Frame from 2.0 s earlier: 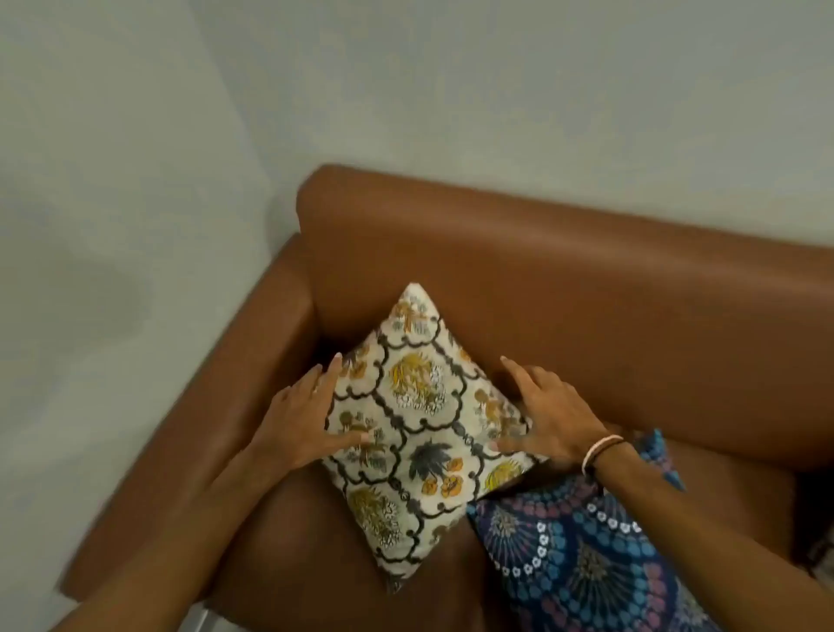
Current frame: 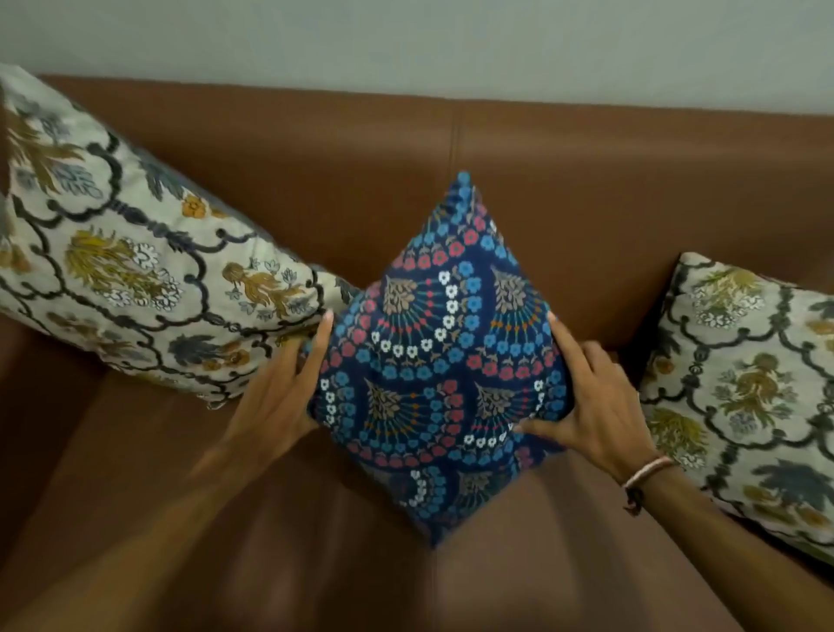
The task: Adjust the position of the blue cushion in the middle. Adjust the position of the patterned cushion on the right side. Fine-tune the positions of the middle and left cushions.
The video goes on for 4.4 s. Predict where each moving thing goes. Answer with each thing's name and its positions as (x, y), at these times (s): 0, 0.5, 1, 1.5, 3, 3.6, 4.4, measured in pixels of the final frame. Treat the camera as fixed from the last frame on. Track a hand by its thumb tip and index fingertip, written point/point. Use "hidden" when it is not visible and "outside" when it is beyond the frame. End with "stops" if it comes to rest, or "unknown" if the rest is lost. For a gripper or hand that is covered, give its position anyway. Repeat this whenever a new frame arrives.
blue fan-patterned cushion: (443, 365) (455, 277) (472, 277) (472, 277) (430, 288) (490, 277) (493, 295)
cream floral patterned cushion: (758, 397) (758, 397) (799, 407) (755, 349) (747, 292) (751, 294) (697, 318)
left hand: (354, 404)/(319, 315) (357, 360)/(339, 253) (728, 479)/(654, 362) (724, 417)/(728, 296) (518, 361)/(536, 279) (579, 338)/(613, 254) (378, 312)/(422, 229)
right hand: (509, 427)/(553, 309) (533, 343)/(573, 249) outside outside (642, 341)/(642, 260) (625, 355)/(637, 267) (592, 344)/(613, 271)

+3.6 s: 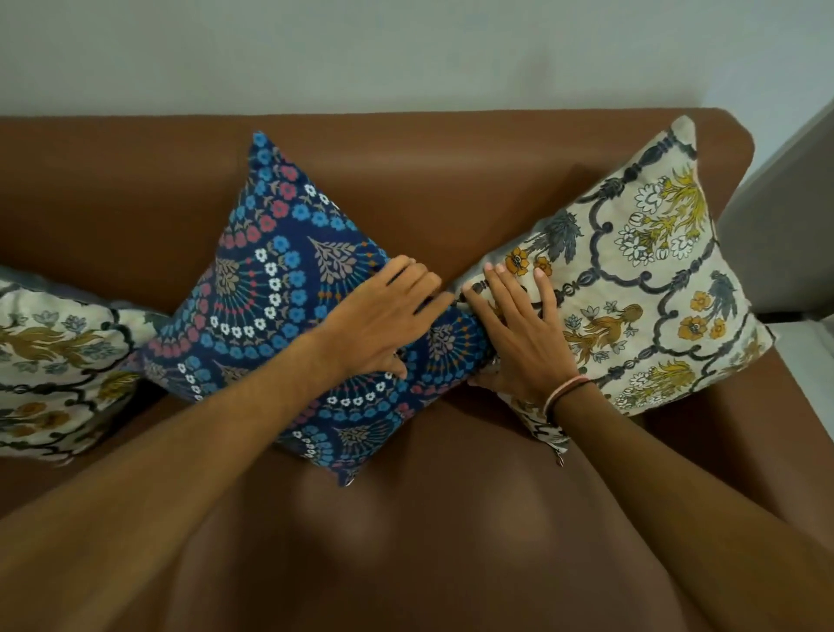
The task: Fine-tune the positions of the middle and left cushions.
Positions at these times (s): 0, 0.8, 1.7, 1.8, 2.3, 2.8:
cream floral patterned cushion: (52, 358) (52, 358) (52, 358) (52, 358) outside (19, 351)
blue fan-patterned cushion: (306, 317) (315, 335) (322, 308) (314, 307) (282, 317) (253, 337)
cream floral patterned cushion: (616, 300) (573, 325) stops
left hand: (409, 375)/(435, 282) (189, 364)/(196, 280) (226, 372)/(207, 250) (215, 375)/(195, 250) outside outside
right hand: (469, 383)/(477, 289) (431, 376)/(441, 299) (434, 362)/(445, 289) (434, 353)/(437, 287) (338, 395)/(391, 266) (189, 351)/(206, 228)

